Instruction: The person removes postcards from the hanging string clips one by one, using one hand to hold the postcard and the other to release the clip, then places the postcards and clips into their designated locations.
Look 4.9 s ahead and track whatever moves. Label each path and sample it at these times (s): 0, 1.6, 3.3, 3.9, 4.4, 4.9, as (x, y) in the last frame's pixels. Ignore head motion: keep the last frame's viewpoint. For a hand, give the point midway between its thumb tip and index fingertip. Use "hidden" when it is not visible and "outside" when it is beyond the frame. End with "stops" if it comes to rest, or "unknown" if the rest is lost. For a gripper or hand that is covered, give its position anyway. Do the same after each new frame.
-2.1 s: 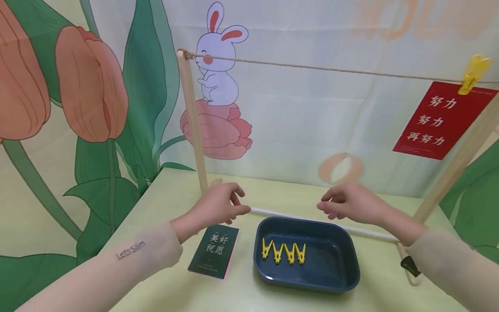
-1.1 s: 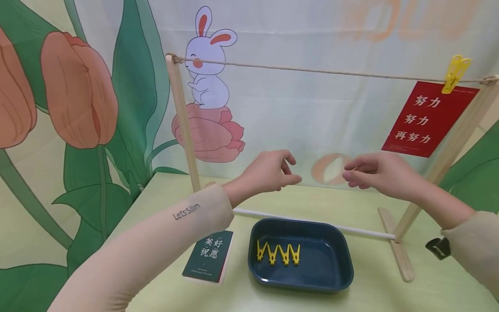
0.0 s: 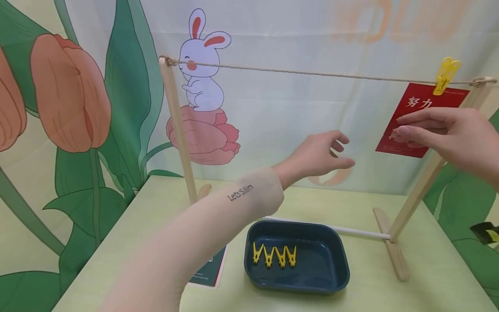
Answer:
red postcard with white characters: (419, 118) (422, 120) (417, 122) (410, 124) (384, 127) (343, 137)
yellow plastic clip: (445, 76) (445, 76) (443, 77) (429, 77) (418, 78) (383, 104)
left hand: (334, 155) (374, 147) (367, 142) (362, 144) (341, 146) (309, 153)
right hand: (377, 132) (426, 63) (420, 64) unknown

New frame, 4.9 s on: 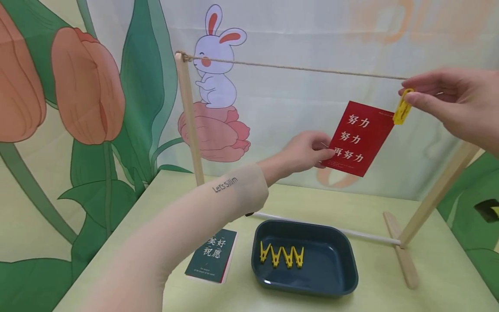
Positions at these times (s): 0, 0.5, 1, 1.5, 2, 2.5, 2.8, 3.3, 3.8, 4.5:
red postcard with white characters: (359, 139) (327, 145) (298, 153) (269, 169) (249, 188) (232, 208) (225, 217) (217, 236) (214, 244) (213, 252)
yellow plastic clip: (404, 107) (374, 126) (354, 149) (334, 172) (320, 201) (318, 228) (317, 239) (319, 250) (317, 255) (314, 255)
left hand: (322, 154) (295, 159) (271, 167) (248, 180) (230, 196) (218, 211) (212, 220) (204, 234) (203, 240) (200, 247)
right hand: (384, 98) (355, 122) (334, 143) (315, 163) (301, 190) (299, 212) (296, 224) (297, 234) (299, 239) (298, 240)

